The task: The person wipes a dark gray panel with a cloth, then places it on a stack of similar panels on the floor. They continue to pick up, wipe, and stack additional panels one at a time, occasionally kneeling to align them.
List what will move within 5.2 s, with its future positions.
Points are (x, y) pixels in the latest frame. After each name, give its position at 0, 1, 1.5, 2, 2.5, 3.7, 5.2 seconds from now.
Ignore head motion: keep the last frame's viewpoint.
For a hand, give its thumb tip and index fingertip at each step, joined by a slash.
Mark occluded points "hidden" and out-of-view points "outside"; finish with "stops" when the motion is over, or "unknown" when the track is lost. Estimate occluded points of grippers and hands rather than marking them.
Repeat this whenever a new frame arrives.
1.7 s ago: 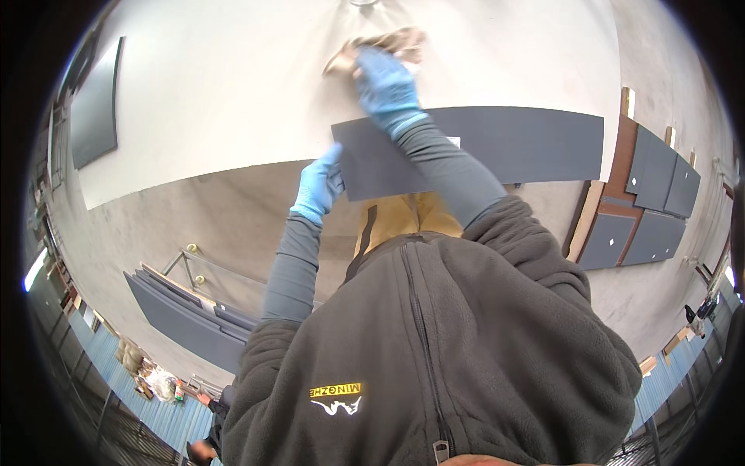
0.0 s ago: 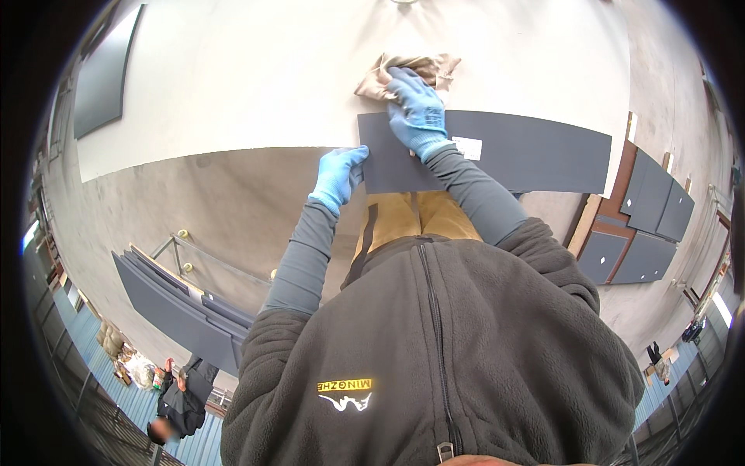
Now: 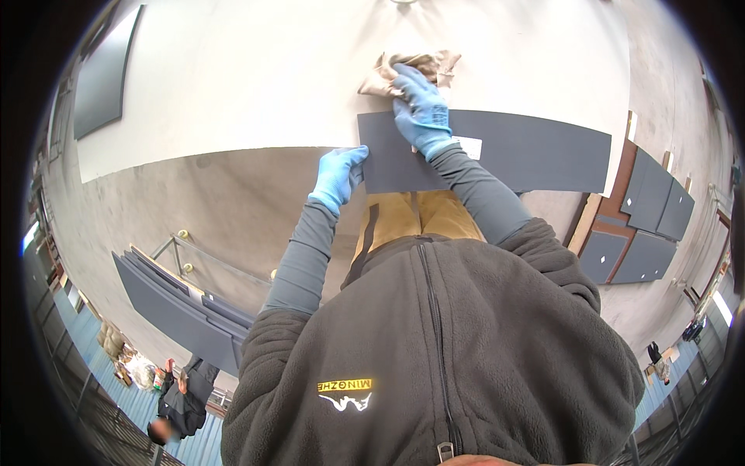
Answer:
long dark gray panel: (495, 151) (492, 153) (481, 152) (508, 151) (515, 158) (634, 311) (628, 192)
beige cloth: (409, 70) (635, 157) (637, 150) (594, 73) (594, 73) (594, 73) hidden
left hand: (361, 149)/(364, 148) (343, 152)/(348, 150) (333, 153)/(340, 151) (331, 154)/(338, 152) (346, 147)/(356, 136) (661, 257)/(667, 228) (642, 143)/(639, 139)
right hand: (398, 99)/(392, 76) (623, 164)/(633, 155) (628, 144)/(633, 136) (605, 155)/(616, 155) (620, 158)/(609, 170) (612, 360)/(616, 347) (616, 234)/(613, 238)

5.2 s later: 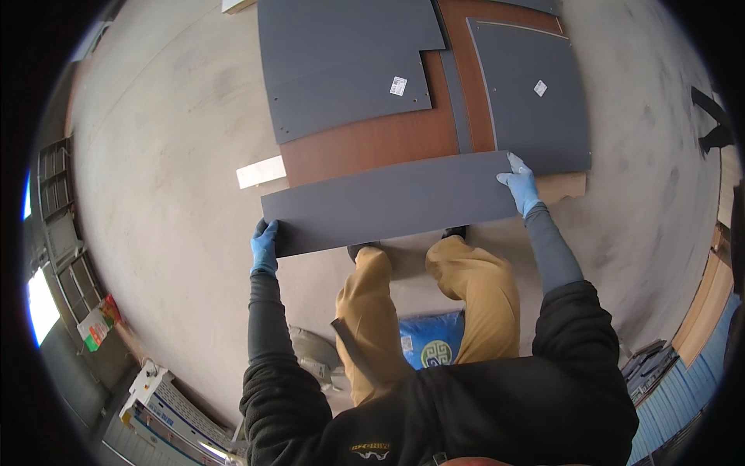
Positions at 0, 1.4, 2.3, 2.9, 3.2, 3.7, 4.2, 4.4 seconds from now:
long dark gray panel: (393, 202) (371, 157) (376, 169) stops
left hand: (274, 222)/(273, 215) (282, 176)/(283, 176) (291, 202)/(293, 202) (293, 206)/(294, 205) (293, 208)/(294, 208) (293, 209)/(294, 209) stops
right hand: (500, 175)/(507, 153) (454, 124)/(467, 116) (461, 162)/(473, 148) (457, 180)/(471, 158) (462, 187)/(470, 161) stops

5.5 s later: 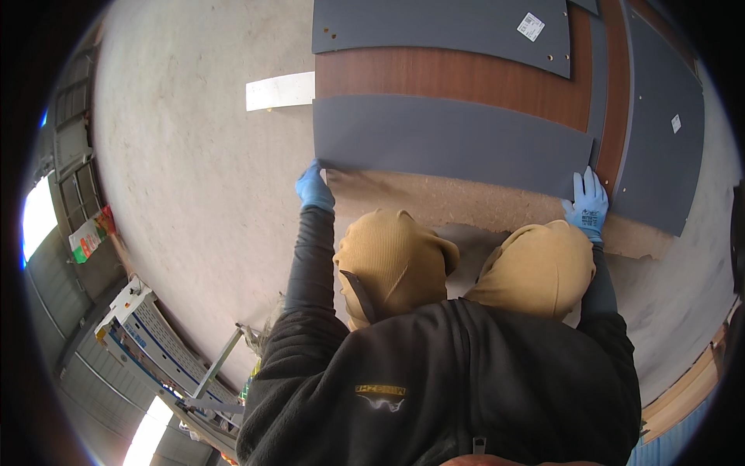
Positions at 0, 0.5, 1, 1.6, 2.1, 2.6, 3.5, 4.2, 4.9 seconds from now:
left hand: (308, 157)/(305, 163) (285, 118)/(265, 125) (300, 123)/(284, 123) (315, 119)/(314, 118) (313, 119)/(314, 116) (311, 119)/(312, 118) stops
right hand: (569, 203)/(578, 173) (568, 202)/(577, 172) (567, 202)/(578, 172) (566, 201)/(576, 172) (564, 199)/(576, 173) (466, 184)/(446, 137) (563, 173)/(574, 156) (557, 186)/(577, 163) (573, 167)/(573, 175)

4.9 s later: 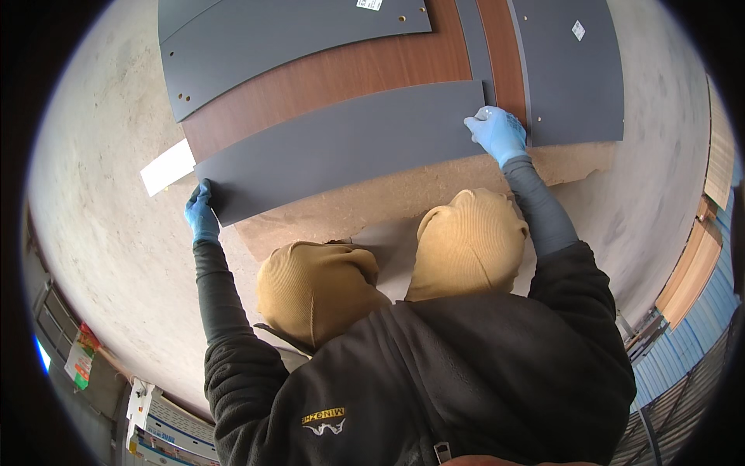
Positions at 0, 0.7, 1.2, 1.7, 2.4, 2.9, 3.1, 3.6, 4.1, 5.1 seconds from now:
left hand: (204, 183)/(206, 180) (205, 185)/(206, 180) (204, 185)/(206, 181) (204, 183)/(206, 179) (205, 183)/(207, 179) (204, 183)/(207, 180) (204, 183)/(207, 180) (203, 183)/(207, 181) (201, 183)/(206, 182) (225, 212)/(226, 209)
right hand: (473, 120)/(476, 127) (451, 139)/(461, 142) (442, 146)/(452, 146) (421, 115)/(434, 121) (415, 116)/(428, 123) (428, 115)/(439, 123) (416, 114)/(426, 116) (411, 202)/(393, 174) (433, 162)/(421, 129) (441, 155)/(429, 127)

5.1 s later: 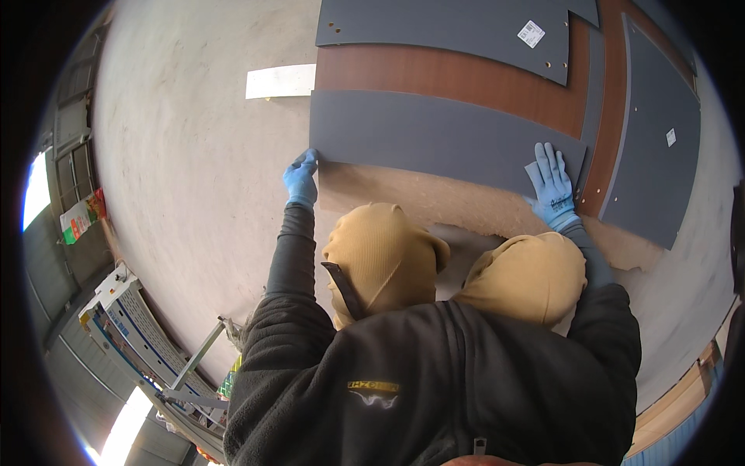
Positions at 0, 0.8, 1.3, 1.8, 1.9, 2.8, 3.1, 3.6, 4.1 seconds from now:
right hand: (527, 194)/(529, 165) (525, 195)/(526, 164) (592, 153)/(598, 137) (573, 237)/(572, 235) (575, 206)/(574, 205) (543, 153)/(543, 162) (534, 153)/(538, 137) (504, 204)/(499, 184) (583, 172)/(585, 158)

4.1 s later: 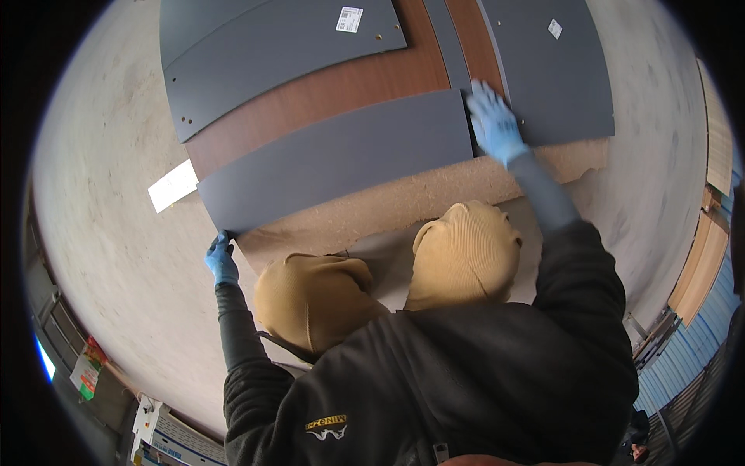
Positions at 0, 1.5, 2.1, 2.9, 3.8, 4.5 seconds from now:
long dark gray panel: (333, 153) (330, 163) (374, 168) stops
left hand: (221, 233)/(224, 231) (205, 209)/(192, 214) (572, 405)/(540, 413) (643, 357)/(632, 346) (666, 333)/(665, 332) (646, 319)/(636, 325)
right hand: (475, 115)/(472, 100) (457, 116)/(473, 115) unknown

